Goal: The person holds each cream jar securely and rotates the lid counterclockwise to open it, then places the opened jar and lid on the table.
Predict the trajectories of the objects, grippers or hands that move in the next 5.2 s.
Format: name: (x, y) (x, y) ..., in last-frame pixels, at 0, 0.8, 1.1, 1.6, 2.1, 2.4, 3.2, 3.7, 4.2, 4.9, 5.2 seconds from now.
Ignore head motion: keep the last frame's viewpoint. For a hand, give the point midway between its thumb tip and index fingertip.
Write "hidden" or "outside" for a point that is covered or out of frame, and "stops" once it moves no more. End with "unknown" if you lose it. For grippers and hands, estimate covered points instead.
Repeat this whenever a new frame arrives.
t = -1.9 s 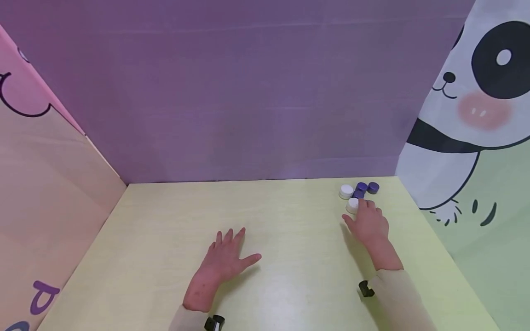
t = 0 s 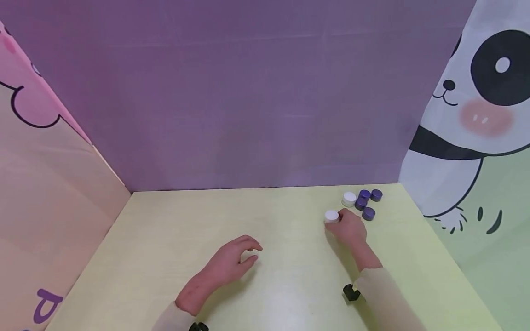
white cream jar: (331, 220) (289, 235) (282, 240) (277, 245) stops
white jar lid: (331, 215) (288, 228) (279, 236) (269, 243) (270, 244) (271, 245) (275, 241) (273, 243) stops
left hand: (251, 251) (255, 237) (262, 236) (266, 243) (266, 244) (267, 246) (271, 237) (269, 241) (264, 240) stops
right hand: (323, 220) (281, 232) (272, 238) (264, 243) (263, 247) (267, 248) stops

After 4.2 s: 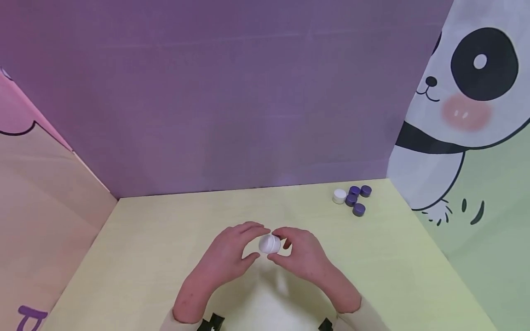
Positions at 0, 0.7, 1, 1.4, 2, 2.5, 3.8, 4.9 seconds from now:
white cream jar: (275, 245) (273, 247) (273, 246) (273, 246) (273, 247) (275, 246) (271, 239) (279, 228)
white jar lid: (267, 244) (262, 245) (263, 245) (262, 247) (263, 245) (264, 246) (223, 231) (192, 216)
left hand: (257, 242) (257, 246) (256, 244) (253, 245) (255, 245) (257, 245) (218, 229) (190, 215)
right hand: (263, 245) (260, 249) (261, 248) (260, 248) (260, 249) (260, 247) (261, 238) (269, 229)

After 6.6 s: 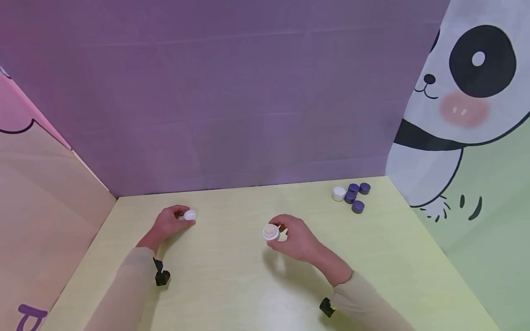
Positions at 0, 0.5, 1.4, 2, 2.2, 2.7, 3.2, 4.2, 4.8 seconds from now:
white cream jar: (271, 233) (261, 219) (265, 199) (275, 201) stops
purple cream jar: (358, 210) (358, 210) (358, 210) (358, 210) (358, 210) (358, 210) (358, 209) (357, 207) (345, 212)
purple jar lid: (358, 205) (358, 205) (358, 205) (358, 205) (358, 205) (358, 205) (358, 204) (358, 204) (345, 207)
left hand: (188, 215) (182, 214) (212, 226) (222, 239) (223, 242) (226, 250) (230, 257) stops
right hand: (261, 234) (252, 219) (258, 201) (269, 203) (270, 202) (290, 203) (328, 200) (347, 209) (334, 209)

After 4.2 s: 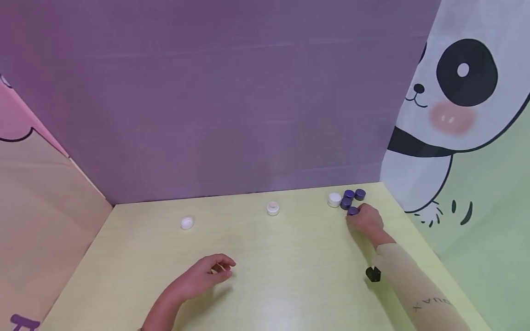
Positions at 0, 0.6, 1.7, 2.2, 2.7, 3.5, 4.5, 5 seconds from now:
purple cream jar: (353, 213) (340, 218) (275, 262) (270, 265) (266, 262) (267, 250) stops
purple jar lid: (354, 210) (340, 213) (273, 257) (262, 264) (257, 262) (259, 248) stops
left hand: (227, 266) (229, 267) (248, 259) (255, 260) (255, 260) (256, 249) stops
right hand: (343, 216) (330, 216) (265, 260) (256, 265) (254, 261) (256, 250) stops

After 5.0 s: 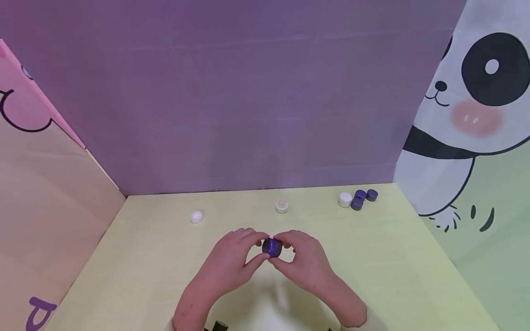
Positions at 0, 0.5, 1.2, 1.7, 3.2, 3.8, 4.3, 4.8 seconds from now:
purple jar lid: (267, 247) (266, 250) (266, 249) (263, 251) (235, 240) (208, 237) (183, 228) (176, 219)
left hand: (261, 247) (262, 249) (263, 249) (261, 250) (232, 236) (206, 238) (182, 227) (175, 218)

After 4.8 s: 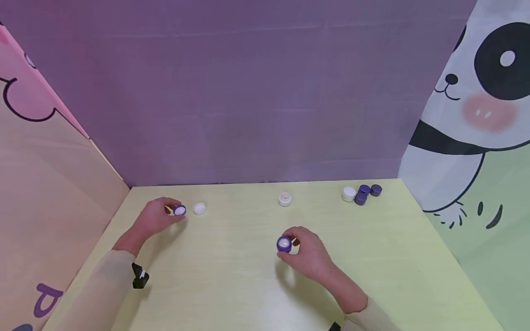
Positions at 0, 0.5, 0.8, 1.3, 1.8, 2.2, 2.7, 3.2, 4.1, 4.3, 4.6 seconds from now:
purple cream jar: (284, 244) (282, 245) (283, 246) (282, 247) (284, 243) (288, 224) (294, 207) stops
left hand: (179, 210) (184, 211) (185, 211) (185, 214) (177, 203) (187, 202) (217, 211) (228, 220) (242, 228) stops
right hand: (274, 244) (272, 245) (273, 246) (272, 246) (274, 243) (277, 225) (284, 207) stops

